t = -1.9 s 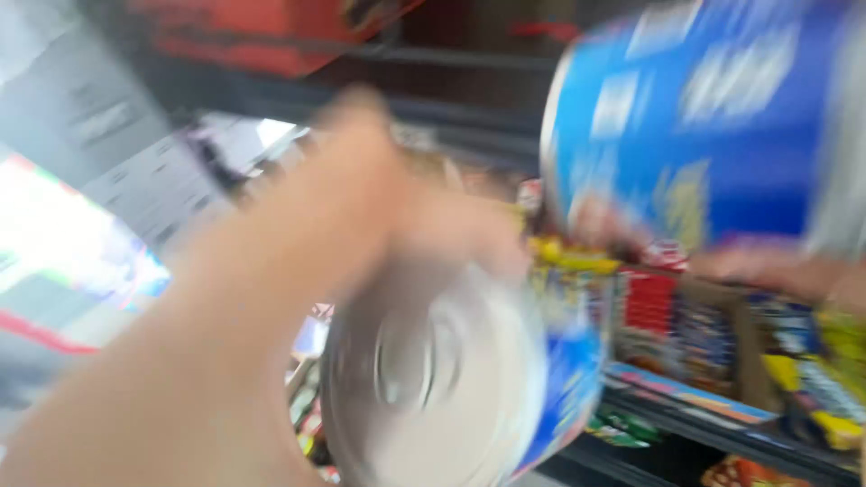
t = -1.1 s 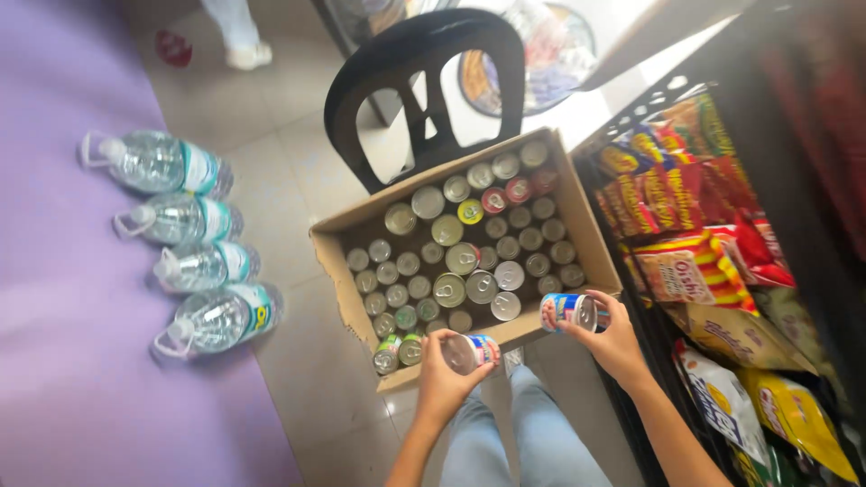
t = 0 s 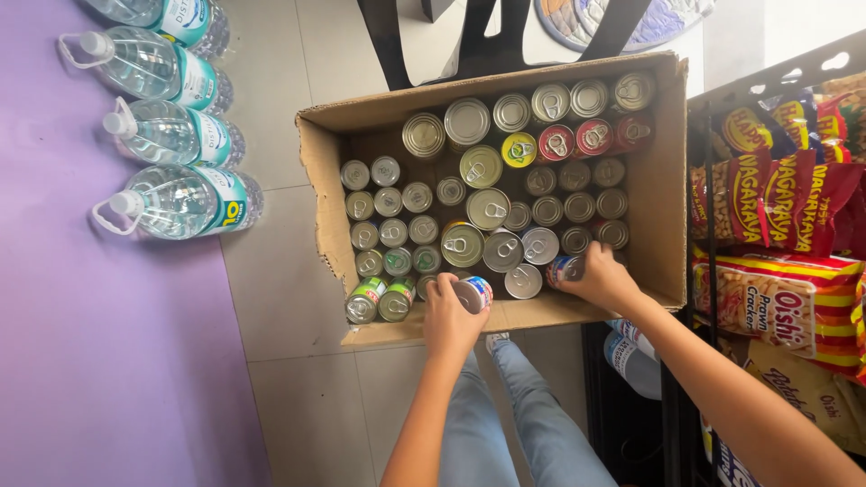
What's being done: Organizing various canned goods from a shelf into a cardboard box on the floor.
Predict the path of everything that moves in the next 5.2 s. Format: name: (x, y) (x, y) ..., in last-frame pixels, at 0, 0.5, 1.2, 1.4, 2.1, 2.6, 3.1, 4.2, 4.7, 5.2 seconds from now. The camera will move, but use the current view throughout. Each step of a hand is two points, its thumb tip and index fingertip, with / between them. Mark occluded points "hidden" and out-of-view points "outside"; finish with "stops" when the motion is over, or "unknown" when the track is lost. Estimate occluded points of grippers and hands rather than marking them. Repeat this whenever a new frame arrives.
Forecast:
blue Vienna sausage can: (471, 294) (476, 285) (481, 285) (482, 286) (440, 293) (436, 288) (438, 290) (443, 296) stops
blue Vienna sausage can: (566, 271) (555, 272) (549, 276) (555, 278) (603, 251) (603, 251) (603, 251) (552, 277) (529, 281) (527, 274)
small can with silver pull-tab lid: (524, 280) (524, 280) (524, 280) (524, 280) (524, 280) (524, 280) (493, 291) stops
left hand: (489, 305)/(454, 278) (488, 296)/(452, 268) (497, 292)/(454, 276) (498, 291)/(456, 275) (459, 307)/(420, 291) (456, 298)/(418, 283) (457, 299)/(419, 284) (462, 303)/(424, 289) stops
right hand: (558, 282)/(591, 252) (537, 285)/(575, 251) (534, 292)/(565, 261) (542, 293)/(575, 264) (553, 293)/(550, 280) (544, 296)/(543, 297) (531, 299)/(524, 295) (540, 293)/(575, 278) (517, 294)/(557, 269) (572, 285)/(581, 273)

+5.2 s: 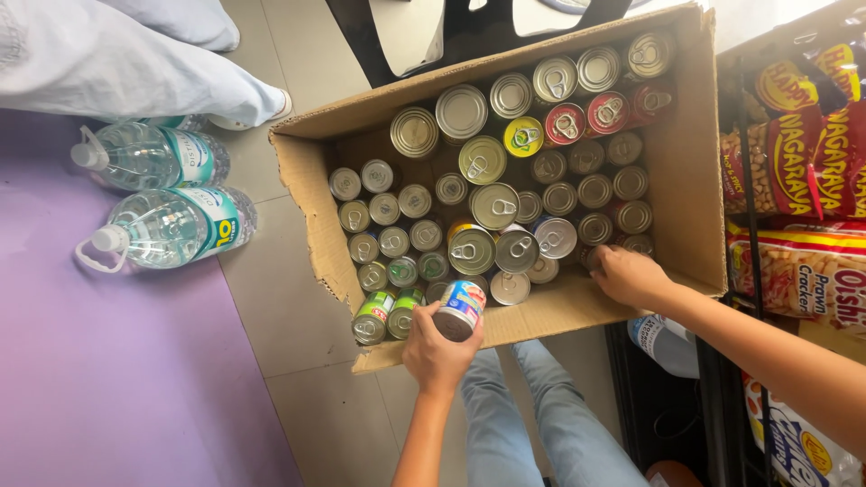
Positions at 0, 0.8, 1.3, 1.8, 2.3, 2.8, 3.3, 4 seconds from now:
blue Vienna sausage can: (459, 310) (558, 283) (546, 280) (591, 331) hidden hidden hidden hidden
left hand: (479, 318)/(435, 305) (548, 317)/(530, 295) (548, 317)/(528, 294) (598, 418)/(590, 383) outside unknown
right hand: (594, 276)/(603, 261) (575, 279)/(570, 278) (563, 287)/(572, 278) (655, 387)/(650, 345) unknown

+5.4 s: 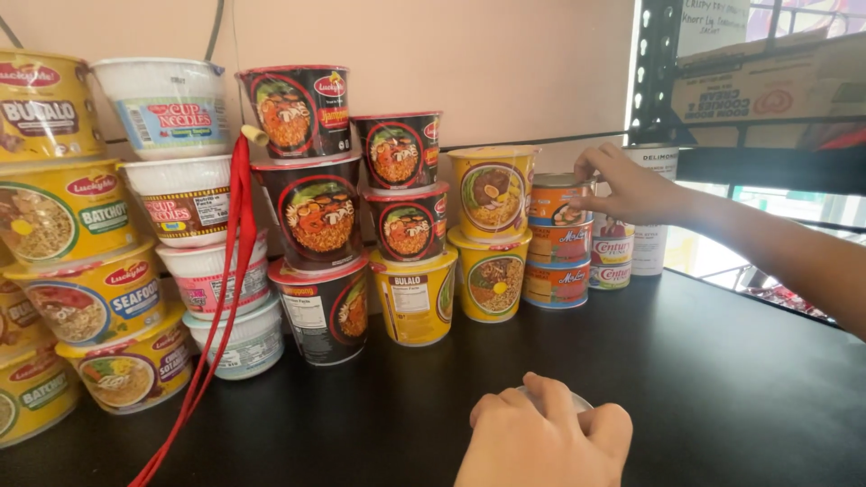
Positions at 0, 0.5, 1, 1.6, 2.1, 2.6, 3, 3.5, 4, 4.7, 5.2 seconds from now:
blue Vienna sausage can: (558, 403) (567, 407) (563, 410) (559, 409) outside (291, 431) stops
orange can with plain gold lid: (559, 199) (563, 203) (563, 202) (650, 181) (558, 391) (529, 397) (518, 389) (477, 385) (383, 386) stops
orange Ma Ling luncheon meat can: (558, 242) (558, 242) (558, 242) (558, 242) (558, 242) (557, 240) (551, 243) (597, 307) (597, 414) (590, 408) (588, 423)
orange Ma Ling luncheon meat can: (556, 284) (556, 284) (556, 284) (556, 284) (556, 284) (556, 284) (556, 284) (556, 284) (556, 284) (568, 289) (630, 372)
left hand: (575, 442)/(565, 420) (589, 441)/(567, 420) (588, 441)/(566, 415) (580, 469)/(562, 412) outside/(447, 343) (550, 445)/(586, 396) (552, 445)/(567, 419) (575, 429)/(572, 408) (552, 411)/(546, 358) (536, 426)/(524, 407) (634, 476)/(648, 425)
right hand: (571, 208)/(579, 182) (552, 224)/(574, 184) (546, 213)/(576, 184) (643, 193)/(688, 153) (575, 405)/(538, 316) (592, 299)/(581, 261) (580, 278)/(555, 228) (654, 353)/(601, 267) (645, 460)/(567, 362) (554, 279)/(573, 272) (574, 308)/(628, 334)

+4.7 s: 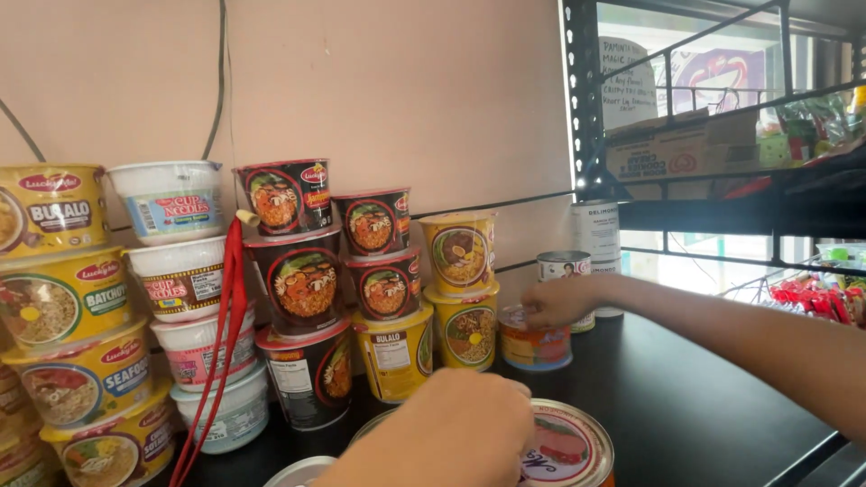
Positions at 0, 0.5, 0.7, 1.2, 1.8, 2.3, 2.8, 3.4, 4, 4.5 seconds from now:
orange Ma Ling luncheon meat can: (558, 446) (556, 459) (552, 459) (438, 475) hidden hidden (382, 473) stops
orange Ma Ling luncheon meat can: (534, 338) (589, 408) (590, 415) (590, 415) (616, 427) (589, 442) (494, 448) (466, 390) stops
Century tuna can: (564, 265) (564, 265) (560, 270) (558, 269) (614, 338) (668, 396) (649, 457) (662, 445) (597, 484) hidden
Century tuna can: (568, 297) (568, 297) (568, 297) (568, 297) (568, 297) (568, 297) (568, 297) (571, 299) (619, 387) (633, 418)
left hand: (508, 467)/(497, 450) outside/(604, 455) outside/(626, 476) outside outside/(609, 400) (648, 440)/(627, 409) (540, 440)/(517, 410) outside/(663, 455) outside/(603, 419) (631, 468)/(624, 414)
right hand: (524, 330)/(541, 322) (542, 356)/(595, 376) (553, 287)/(570, 268) (576, 282)/(566, 259) (613, 333)/(611, 320) (603, 343)/(616, 338) (590, 305)/(581, 286) (579, 297)/(559, 284) (614, 381)/(608, 370) (604, 328)/(581, 302)

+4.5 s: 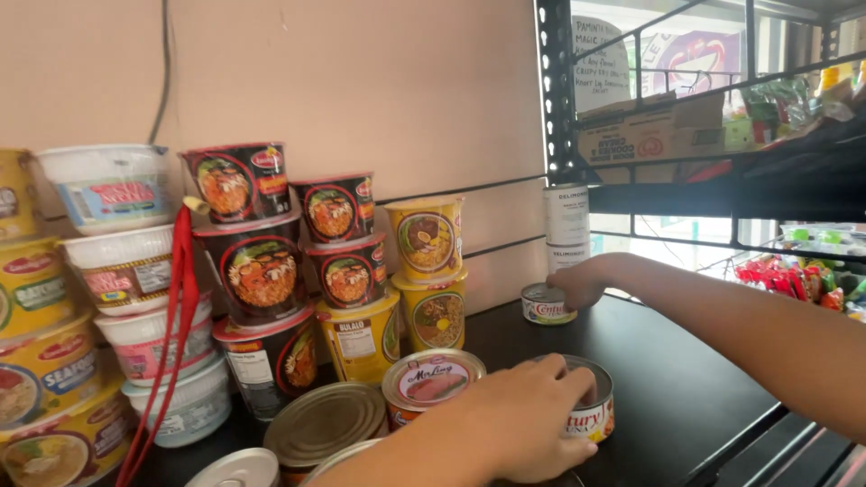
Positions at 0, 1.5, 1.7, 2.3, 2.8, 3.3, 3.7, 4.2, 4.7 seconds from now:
Century tuna can: (547, 304) (545, 359) (549, 362) (546, 356) (554, 359) (555, 359) (559, 360) (558, 358) (569, 363)
white Delimondo can: (567, 214) (559, 214) (561, 217) (573, 249) (616, 329) stops
white Delimondo can: (570, 260) (570, 260) (570, 260) (570, 260) (570, 260) (566, 264) (573, 261) (558, 263) (664, 303)
left hand: (586, 447)/(583, 395) (549, 427)/(547, 413) (556, 429)/(545, 423) (577, 437)/(570, 385) (567, 413)/(560, 377) (524, 394)/(538, 344) (532, 380)/(540, 340) (536, 377)/(537, 343) (550, 341)/(564, 300)
right hand: (574, 310)/(553, 286) (542, 216)/(561, 188) (542, 220)/(566, 188) (563, 242)/(563, 192) (583, 306)/(587, 289) (574, 269)/(564, 240) (566, 266)/(560, 243) (556, 278)/(564, 251) (659, 289)/(650, 268)

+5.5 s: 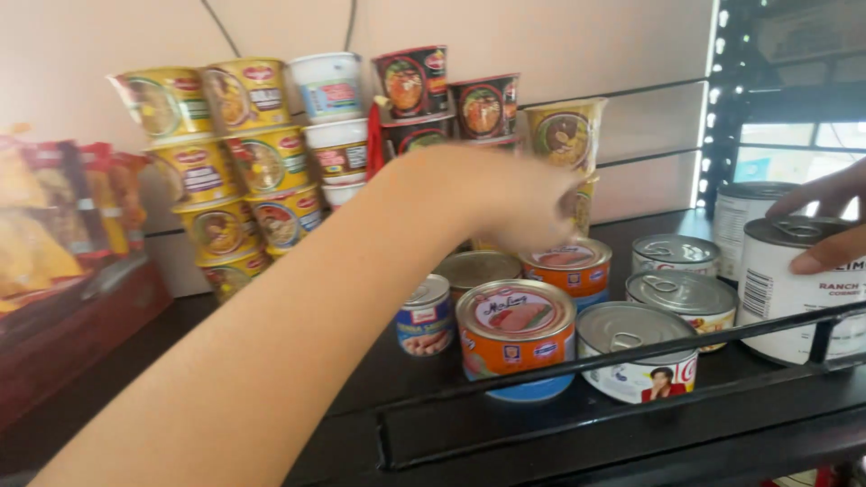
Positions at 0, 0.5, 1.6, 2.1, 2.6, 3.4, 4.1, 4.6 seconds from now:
blue Vienna sausage can: (424, 317) (424, 317) (421, 312) (255, 313) outside outside outside outside
orange Ma Ling luncheon meat can: (517, 338) (517, 338) (597, 146) hidden hidden outside outside outside
white Delimondo can: (801, 291) (762, 298) (762, 298) hidden hidden hidden hidden hidden
left hand: (573, 239)/(554, 213) (437, 273)/(440, 251) (438, 322)/(410, 286) (299, 419)/(221, 281) outside outside outside outside
right hand: (787, 253)/(777, 211) (570, 286)/(571, 234) (597, 258)/(594, 143) unknown

